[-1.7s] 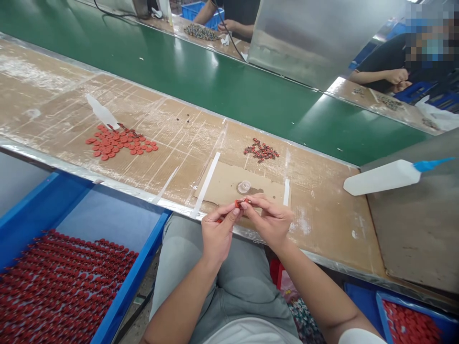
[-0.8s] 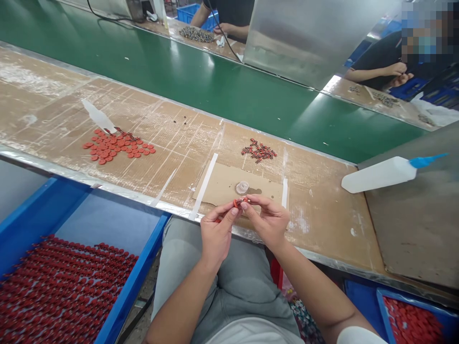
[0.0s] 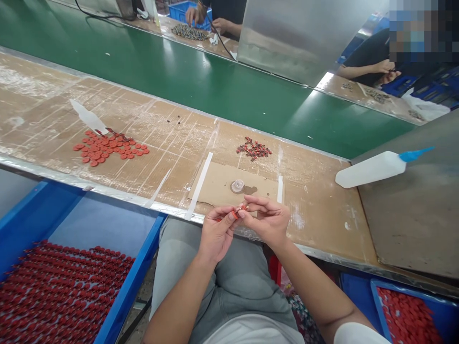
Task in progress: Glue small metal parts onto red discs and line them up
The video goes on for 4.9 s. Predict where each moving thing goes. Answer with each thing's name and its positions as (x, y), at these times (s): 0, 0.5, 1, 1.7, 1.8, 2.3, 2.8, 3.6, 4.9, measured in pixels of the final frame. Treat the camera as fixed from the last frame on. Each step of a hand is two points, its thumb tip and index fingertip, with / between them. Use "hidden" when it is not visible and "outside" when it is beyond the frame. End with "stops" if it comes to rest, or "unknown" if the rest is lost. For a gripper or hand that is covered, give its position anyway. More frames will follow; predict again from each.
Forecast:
red disc with metal part attached: (239, 210) (260, 199) (302, 177) (296, 177) stops
red disc: hidden hidden hidden hidden hidden (241, 227) (244, 219) (218, 200) (221, 198)
small red metal part: hidden hidden hidden hidden hidden hidden hidden (255, 160) (241, 178)
left hand: (234, 213)/(230, 209) (225, 204)/(234, 203) (218, 204)/(233, 200) (218, 203)/(237, 197) (217, 204)/(238, 196) (229, 213)/(245, 210) (245, 222)/(246, 211) (217, 203)/(216, 195) (219, 202)/(219, 194)
right hand: (240, 214)/(245, 197) (264, 201)/(267, 193) (303, 177)/(305, 174) (255, 230)/(256, 217) (235, 241)/(234, 225) (255, 234)/(251, 235) (254, 224)/(254, 222) (258, 162)/(259, 162) (243, 182)/(242, 180)

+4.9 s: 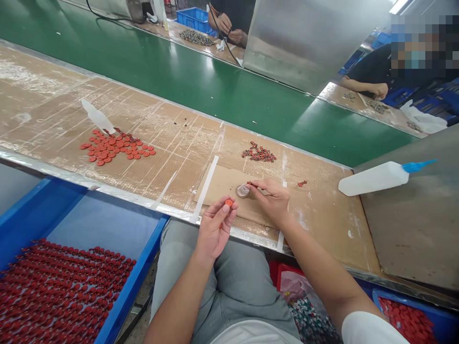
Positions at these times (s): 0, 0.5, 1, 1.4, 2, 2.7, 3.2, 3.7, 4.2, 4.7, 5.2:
red disc: (229, 203) (228, 202) (230, 203) (231, 205) (229, 205) (233, 207) (236, 206) (237, 207) stops
small red metal part: (249, 183) (247, 185) (255, 187) (239, 201) (236, 202) (239, 204) (243, 204) (245, 205) (245, 206) (247, 207) (248, 209)
left hand: (228, 207)/(227, 198) (227, 207)/(226, 198) (227, 206)/(228, 200) (230, 208)/(230, 201) (227, 208)/(228, 201) (232, 213)/(230, 205) (236, 213)/(233, 209) (237, 213)/(234, 210) (238, 215)/(235, 209) (240, 215)/(237, 209) (240, 218)/(238, 213)
right hand: (251, 187)/(249, 184) (248, 189)/(247, 186) (259, 188)/(260, 181) (241, 207)/(243, 199) (238, 209)/(240, 201) (240, 213)/(242, 206) (241, 211)/(245, 204) (242, 211)/(246, 205) (242, 211)/(247, 205) (244, 213)/(249, 208) (244, 215)/(248, 211)

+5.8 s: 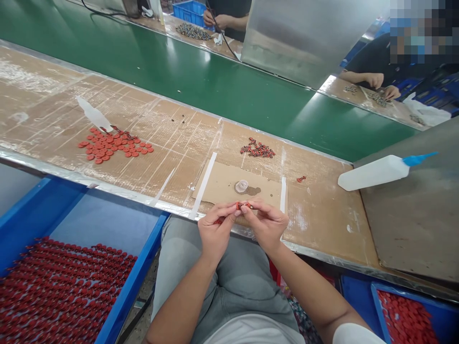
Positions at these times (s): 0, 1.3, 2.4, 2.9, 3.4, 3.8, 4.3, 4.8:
handful of red discs: hidden (216, 220) (220, 220) (222, 220) (219, 218) (226, 222) (228, 222) (228, 226)
red disc: (239, 205) (238, 206) (242, 211) (243, 215) (269, 201) (308, 186) (304, 185) (304, 185)
small red metal part: (247, 204) (245, 199) (249, 203) (250, 206) (277, 198) (316, 185) (312, 184) (308, 183)
left hand: (239, 214)/(236, 209) (237, 212)/(232, 208) (240, 214)/(235, 211) (243, 218)/(238, 214) (234, 208)/(236, 202) (223, 203)/(238, 201) (223, 203)/(239, 200) (219, 204)/(241, 196)
right hand: (244, 211)/(248, 205) (242, 205)/(247, 195) (245, 212)/(250, 204) (246, 214)/(251, 207) (272, 202)/(277, 195) (311, 186)/(316, 184) (308, 185)/(313, 183) (238, 239)/(240, 224)

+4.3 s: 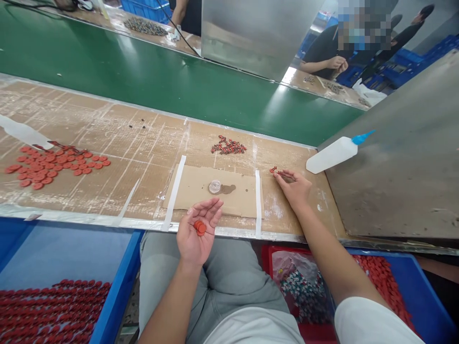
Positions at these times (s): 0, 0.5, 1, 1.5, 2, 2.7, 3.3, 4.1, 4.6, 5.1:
red disc: hidden hidden (215, 229) (226, 218) (211, 211) (196, 205) (193, 205) (194, 204) (195, 203) (198, 203)
small red metal part: hidden hidden hidden hidden hidden hidden hidden (217, 152) (225, 155) (225, 169)
left hand: (193, 209)/(209, 203) (187, 210)/(209, 198) (194, 211)/(210, 202) (223, 220)/(223, 211) (209, 212)/(210, 205) (194, 209)/(194, 202) (191, 209)/(191, 201) (192, 209)/(191, 201) (193, 208)/(193, 200) (196, 207)/(195, 199)
right hand: (279, 175)/(283, 172) (213, 242)/(210, 227) (230, 235)/(220, 239) (237, 225)/(228, 226) (225, 216)/(220, 208) (211, 151)/(213, 153) (221, 160)/(212, 156) (219, 157)/(215, 149) (225, 154)/(226, 148) (226, 172)/(225, 168)

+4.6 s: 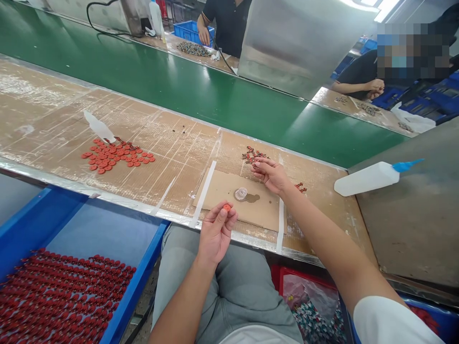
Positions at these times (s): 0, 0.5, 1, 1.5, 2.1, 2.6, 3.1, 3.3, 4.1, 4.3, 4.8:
red disc: (227, 206) (229, 206) (228, 206) (227, 206) (231, 208) (233, 211) (232, 211) (231, 211) (230, 211) (230, 211) (234, 213)
small red metal part: (255, 165) (254, 179) (245, 187) (244, 189) (262, 187) (247, 202) (240, 208) (239, 208) (237, 209) (237, 209) (241, 211)
left hand: (225, 211)/(224, 203) (227, 210)/(226, 203) (226, 210)/(225, 202) (226, 210)/(225, 202) (229, 212)/(227, 205) (231, 215)/(230, 207) (230, 215)/(229, 208) (229, 215)/(228, 208) (230, 217)/(227, 210) (231, 217)/(227, 210) (234, 220)/(229, 212)
right hand: (256, 165)/(256, 159) (255, 182)/(254, 178) (247, 192)/(244, 187) (245, 192)/(242, 189) (263, 188)/(259, 187) (248, 210)/(251, 200) (241, 217)/(245, 207) (241, 217)/(244, 207) (237, 217)/(240, 208) (237, 218)/(240, 209) (240, 219)/(243, 212)

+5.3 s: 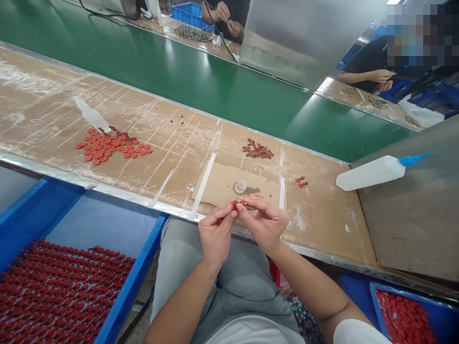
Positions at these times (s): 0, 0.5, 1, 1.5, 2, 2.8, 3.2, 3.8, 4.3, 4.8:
handful of red discs: hidden hidden (217, 221) (217, 220) (217, 221) hidden hidden (230, 227) (231, 227) (234, 230)
red disc: (234, 204) (235, 206) (235, 205) (236, 205) (238, 206) (242, 218) (244, 217) (304, 196) (307, 191) (307, 191)
small red metal part: (242, 202) (242, 203) (243, 202) (244, 202) (246, 202) (250, 210) (252, 208) (312, 194) (314, 190) (312, 189)
left hand: (236, 213)/(232, 207) (236, 213)/(233, 209) (236, 211)/(232, 207) (237, 212)/(233, 207) (233, 210)/(232, 204) (241, 219)/(236, 216) (242, 219)/(238, 214) (224, 205)/(240, 206) (227, 206)/(241, 204) (224, 205)/(249, 198)
right hand: (238, 209)/(244, 204) (239, 206)/(243, 203) (239, 208)/(244, 201) (240, 207)/(246, 201) (243, 208)/(249, 199) (243, 216)/(246, 204) (246, 216)/(251, 201) (305, 199)/(312, 192) (310, 190)/(316, 186) (244, 241)/(244, 226)

